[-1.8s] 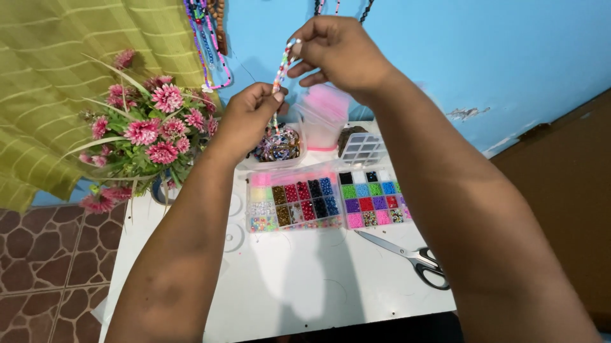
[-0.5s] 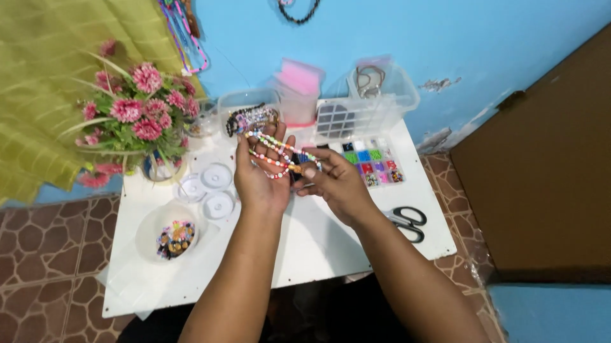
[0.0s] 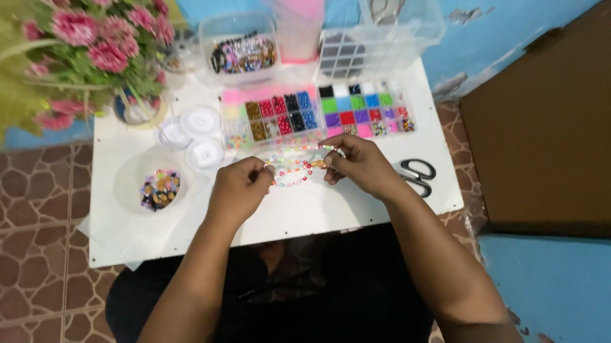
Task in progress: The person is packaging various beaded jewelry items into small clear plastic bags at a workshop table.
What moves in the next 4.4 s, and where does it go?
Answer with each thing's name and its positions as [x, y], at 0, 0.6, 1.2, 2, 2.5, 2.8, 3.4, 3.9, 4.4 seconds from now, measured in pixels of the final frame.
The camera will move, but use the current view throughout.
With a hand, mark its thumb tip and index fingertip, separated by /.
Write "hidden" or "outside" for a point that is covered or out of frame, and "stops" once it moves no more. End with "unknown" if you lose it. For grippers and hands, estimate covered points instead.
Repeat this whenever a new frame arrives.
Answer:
multicolored bead necklace: [298, 167] [302, 177] stops
small clear zip bag: hidden hidden hidden hidden [296, 6] outside [308, 15] [320, 152] [314, 132]
left hand: [271, 170]/[271, 178] [287, 184]/[275, 170] [303, 201]/[297, 165] [277, 24]/[284, 15] outside outside outside [304, 147]/[309, 145] [313, 142]/[310, 137]
right hand: [328, 160]/[322, 145] [329, 174]/[331, 160] [308, 197]/[305, 167] [315, 14]/[312, 27] outside outside outside [332, 118]/[335, 119] [318, 126]/[324, 124]

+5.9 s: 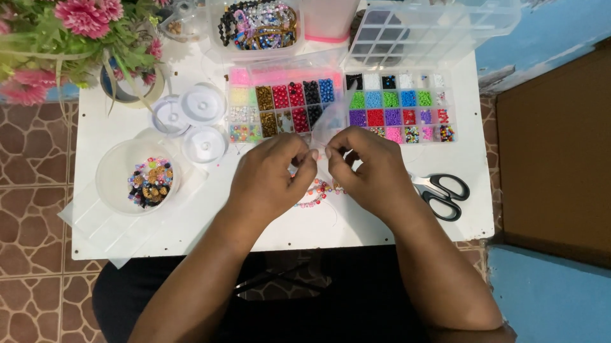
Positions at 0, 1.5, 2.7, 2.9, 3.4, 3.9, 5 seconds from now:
multicolored bead necklace: [316, 191] [316, 191] [316, 191] [313, 183] [313, 184] [320, 178] [347, 145]
small clear zip bag: [327, 138] [323, 169] [267, 196] [272, 202] [276, 204] [281, 203] [298, 177]
left hand: [311, 152]/[304, 160] [338, 211]/[344, 115] [258, 173]/[284, 126] [267, 180]/[292, 140] [269, 181]/[295, 143] [274, 187]/[298, 148] [324, 208]/[277, 116]
right hand: [333, 152]/[331, 153] [351, 184]/[340, 163] [351, 196]/[342, 162] [345, 197]/[332, 170] [340, 184]/[332, 180] [336, 181]/[329, 173] [371, 137]/[361, 129]

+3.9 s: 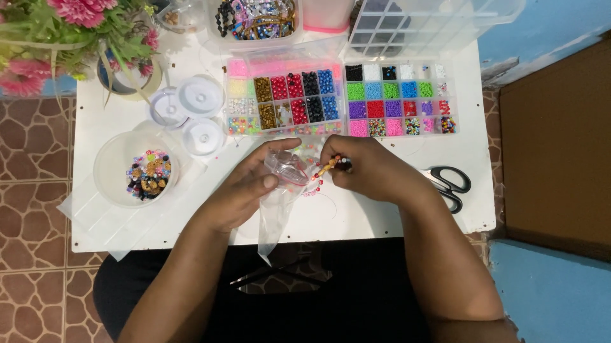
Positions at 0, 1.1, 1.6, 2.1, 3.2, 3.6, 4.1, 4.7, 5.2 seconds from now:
multicolored bead necklace: [320, 171] [325, 152] [253, 181] [298, 134] [276, 164] [301, 171] [306, 189] [301, 189] [303, 169]
small clear zip bag: [281, 195] [297, 167] [308, 131] [316, 134] [313, 126] [318, 128] [322, 148] [318, 143] [316, 139]
left hand: [272, 178]/[298, 140] [323, 199]/[274, 105] [348, 154]/[266, 72] [351, 174]/[281, 77] [358, 134]/[259, 55] [329, 127]/[299, 66] [322, 151]/[339, 113] [291, 132]/[327, 110] [287, 113]/[312, 104]
right hand: [335, 173]/[329, 165] [370, 126]/[360, 117] [383, 70]/[360, 55] [393, 48]/[368, 51] [330, 108]/[315, 105] [340, 116]/[325, 108] [341, 105]/[330, 100] [348, 102]/[341, 95] [349, 111]/[343, 81]

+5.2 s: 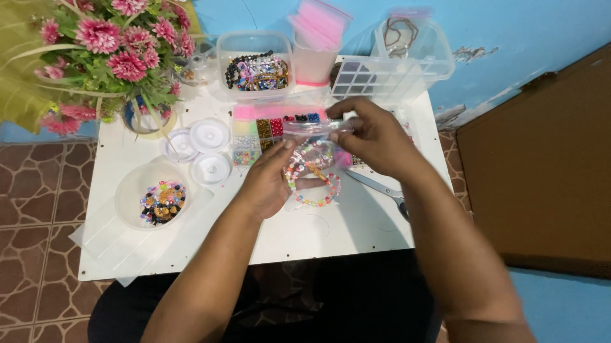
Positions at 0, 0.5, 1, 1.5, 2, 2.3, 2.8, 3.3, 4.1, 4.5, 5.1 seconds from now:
multicolored bead necklace: [312, 175] [313, 170] [320, 166] [317, 166] [319, 169] [319, 172] [318, 170] [316, 168] [323, 174] [341, 169] outside
small clear zip bag: [313, 163] [313, 163] [322, 161] [318, 160] [320, 163] [320, 164] [319, 163] [318, 159] [326, 161] [343, 156] outside
left hand: [290, 142]/[309, 136] [301, 140]/[311, 141] [311, 140]/[313, 136] [305, 139]/[307, 142] [322, 146]/[321, 142] [319, 148]/[319, 142] [313, 142]/[315, 138] [303, 135]/[311, 133] [318, 177]/[323, 169] [328, 163]/[339, 165] outside
right hand: [338, 140]/[333, 118] [339, 139]/[339, 138] [343, 143]/[343, 140] [333, 144]/[330, 141] [326, 149]/[326, 145] [326, 152]/[327, 147] [333, 147]/[333, 143] [340, 143]/[334, 141] [352, 135]/[345, 133] [365, 134]/[358, 129] outside

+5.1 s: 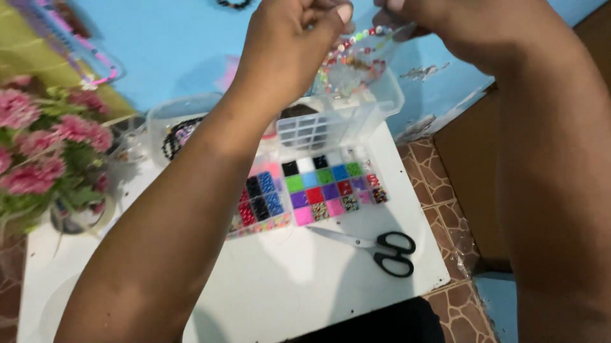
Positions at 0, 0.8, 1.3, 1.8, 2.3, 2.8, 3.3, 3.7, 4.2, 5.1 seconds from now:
multicolored bead necklace: [353, 61] [344, 87] stops
small clear zip bag: [355, 50] [346, 77] stops
brown bead necklace: hidden hidden hidden hidden hidden [198, 127] [177, 102] [170, 73] [153, 113] [273, 271]
left hand: [344, 13]/outside [309, 63]/[314, 70] [314, 54]/[312, 52] [235, 54]/[239, 61] [190, 145]/[194, 147] [184, 140]/[184, 138] [158, 110]/[171, 105] [140, 83]/[146, 90] [24, 80]/[65, 93] [207, 275]/[215, 273]
right hand: [390, 4]/outside [369, 55]/[361, 56] [368, 55]/[370, 45] [378, 16]/[385, 26] [238, 156]/[235, 154] [213, 131]/[207, 131] [191, 103]/[189, 109] [176, 34]/[179, 40] [235, 89]/[239, 98] [330, 252]/[327, 248]

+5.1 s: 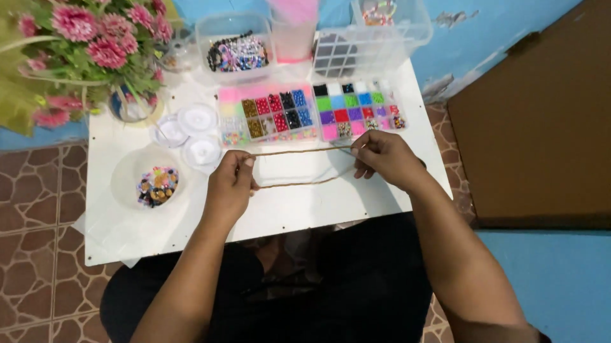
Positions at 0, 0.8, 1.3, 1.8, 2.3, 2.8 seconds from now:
left hand: [248, 162]/[253, 163] [249, 195]/[244, 188] [232, 188]/[232, 178] [293, 67]/[289, 59] outside outside
right hand: [355, 153]/[352, 151] [348, 161]/[345, 154] [358, 163]/[360, 160] [331, 140]/[326, 134] [331, 131]/[330, 133] [329, 130]/[328, 133]

